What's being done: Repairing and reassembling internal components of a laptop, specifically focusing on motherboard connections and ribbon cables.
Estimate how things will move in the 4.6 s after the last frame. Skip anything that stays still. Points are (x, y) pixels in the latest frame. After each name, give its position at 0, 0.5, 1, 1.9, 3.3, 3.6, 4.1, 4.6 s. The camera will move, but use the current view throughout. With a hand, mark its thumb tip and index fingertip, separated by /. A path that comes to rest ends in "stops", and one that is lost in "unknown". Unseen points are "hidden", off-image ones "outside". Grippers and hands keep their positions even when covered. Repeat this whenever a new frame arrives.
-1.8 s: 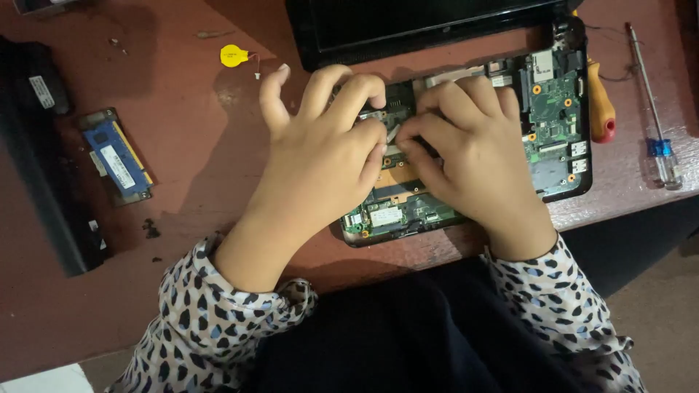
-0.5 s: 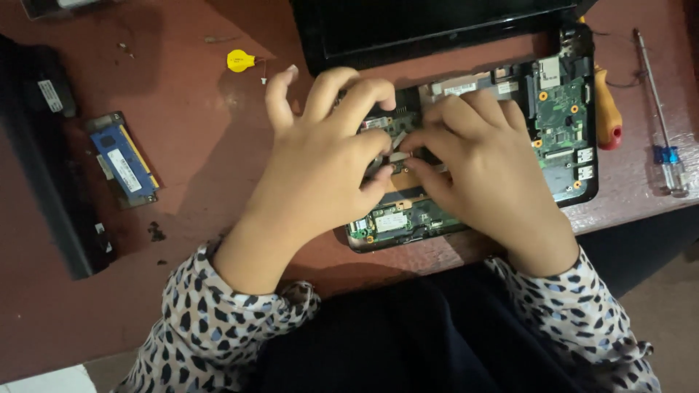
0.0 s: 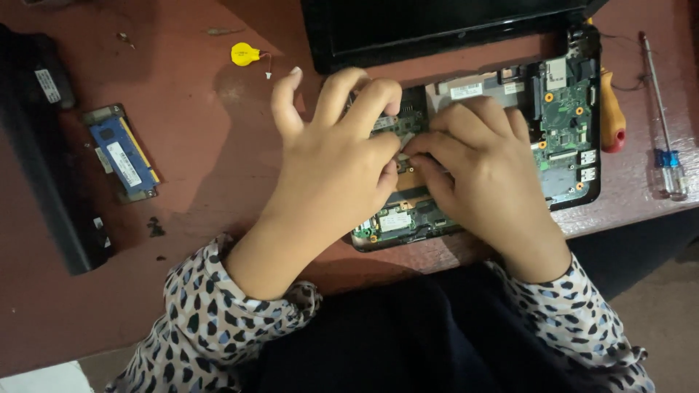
left hand: (386, 148)/(376, 160) (388, 161)/(379, 174) (387, 131)/(380, 145) (379, 127)/(381, 151) (372, 128)/(377, 150) (384, 141)/(380, 151) (382, 150)/(379, 151) (383, 140)/(378, 146)
right hand: (417, 151)/(413, 150) (412, 166)/(413, 156) (425, 132)/(417, 130) (432, 146)/(428, 143) (447, 130)/(417, 146) (433, 133)/(430, 131) (421, 124)/(427, 146) (442, 152)/(423, 142)

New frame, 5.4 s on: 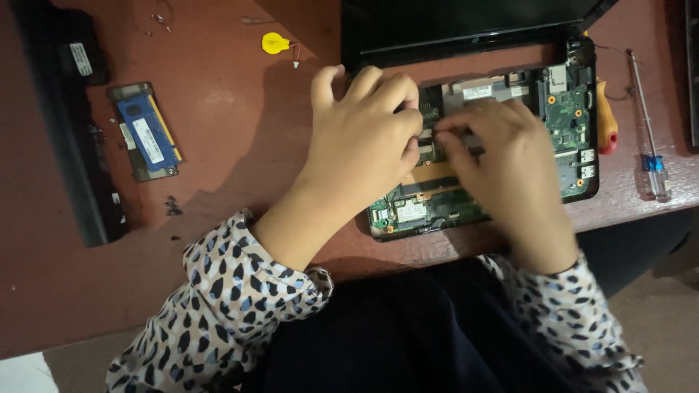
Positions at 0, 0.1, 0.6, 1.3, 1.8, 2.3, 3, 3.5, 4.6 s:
small cable with white connector: (427, 133) (426, 134) (425, 135) (431, 149) stops
left hand: (410, 132)/(406, 134) (408, 132)/(404, 133) (399, 135)/(400, 135) (417, 136)/(423, 132) (438, 150)/(461, 159) (425, 166)/(459, 163) (430, 178)/(459, 163) (283, 110)/(303, 43) (568, 198)/(570, 199)
right hand: (443, 135)/(441, 128) (439, 131)/(442, 128) (463, 120)/(461, 141) (498, 129)/(484, 120) (632, 160)/(627, 153) (613, 157)/(611, 147) (594, 166)/(613, 138) (582, 166)/(603, 132) (586, 171)/(590, 166)

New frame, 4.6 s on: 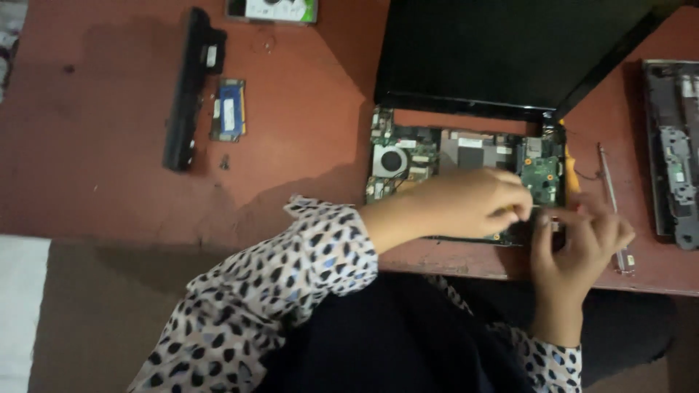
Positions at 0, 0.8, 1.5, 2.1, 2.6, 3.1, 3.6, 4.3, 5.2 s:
yellow coin-cell battery with wire lead: hidden (533, 185) (535, 177) (560, 172) (542, 169) (543, 167) (544, 170) (539, 175) (527, 174)
left hand: (516, 217)/(520, 223) (519, 211)/(522, 182) (518, 206)/(502, 214) (505, 223)/(514, 195) (500, 222)/(506, 194) (497, 223)/(505, 196) (493, 222)/(503, 193) (487, 212)/(499, 191) (490, 216)/(509, 190)
right hand: (541, 209)/(549, 211) (542, 213)/(537, 221) (541, 203)/(547, 206) (571, 173)/(576, 196) (539, 186)/(544, 190) (548, 186)/(546, 189) (546, 191)/(542, 191) (550, 209)/(550, 180) (536, 211)/(532, 184)

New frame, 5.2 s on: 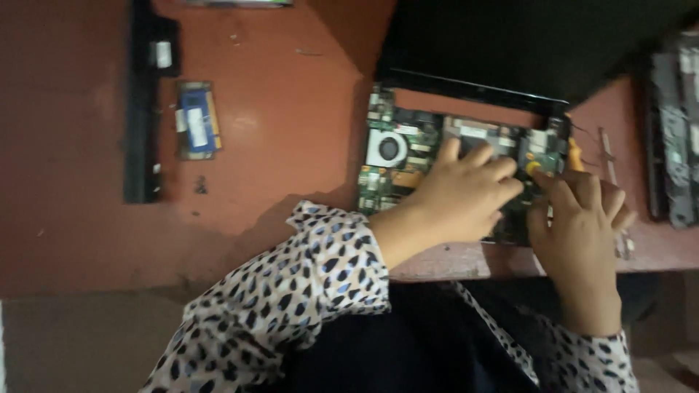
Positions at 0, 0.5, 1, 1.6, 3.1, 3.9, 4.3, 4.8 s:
left hand: (497, 216)/(516, 187) (497, 211)/(520, 186) (515, 259)/(555, 186) (523, 262)/(563, 176) (393, 250)/(397, 153) (373, 202)/(393, 204) (366, 189)/(386, 200) (369, 180)/(391, 199)
right hand: (542, 206)/(536, 175) (644, 220)/(657, 198) (623, 216)/(630, 198) (613, 219)/(620, 202) (549, 223)/(565, 191) (554, 223)/(566, 194) stops

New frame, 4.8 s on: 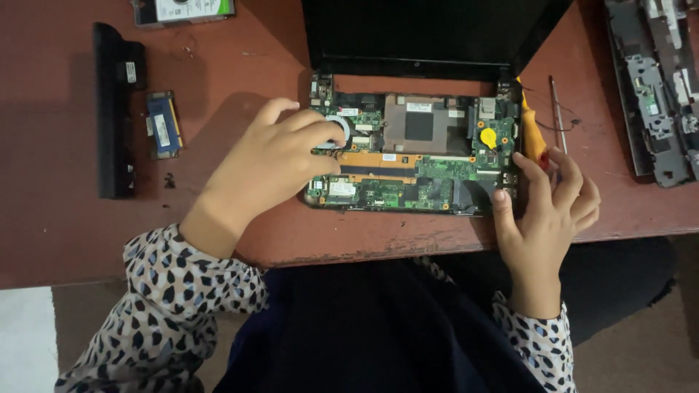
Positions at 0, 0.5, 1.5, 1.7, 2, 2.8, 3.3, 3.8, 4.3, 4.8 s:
left hand: (309, 156)/(333, 173) (310, 153)/(330, 171) (295, 150)/(316, 162) (294, 144)/(320, 156) (292, 141)/(324, 149) (313, 128)/(335, 150) (318, 141)/(338, 150) (310, 161)/(318, 167) (317, 169)/(311, 176) (312, 156)/(316, 175)
right hand: (500, 188)/(518, 159) (497, 190)/(516, 160) (498, 190)/(516, 160) (500, 189)/(518, 159) (498, 188)/(517, 159) (496, 188)/(517, 157) (488, 180)/(513, 156) stops

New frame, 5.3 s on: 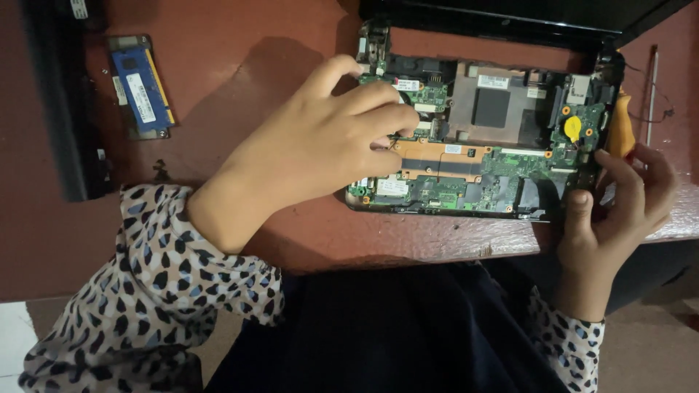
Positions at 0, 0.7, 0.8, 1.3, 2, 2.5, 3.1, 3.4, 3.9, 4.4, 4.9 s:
thin black antenna wire: (391, 143) (386, 146) (386, 144) (387, 136) (382, 141) (396, 132) (408, 131) (407, 127) stops
left hand: (371, 133)/(382, 158) (383, 129)/(377, 160) (377, 134)/(376, 158) (357, 129)/(361, 148) (364, 104)/(385, 118) (363, 122)/(393, 151) (397, 173)/(397, 177) (392, 172)/(399, 179) (390, 181)/(382, 187) (374, 165)/(393, 178) (390, 167)/(389, 172)
right hand: (579, 194)/(597, 156) (580, 194)/(599, 154) (582, 196)/(599, 155) (578, 194)/(598, 154) (579, 195)/(596, 155) (577, 193)/(596, 153) (575, 190)/(596, 151) (573, 191)/(594, 152) (569, 191)/(595, 150) stops

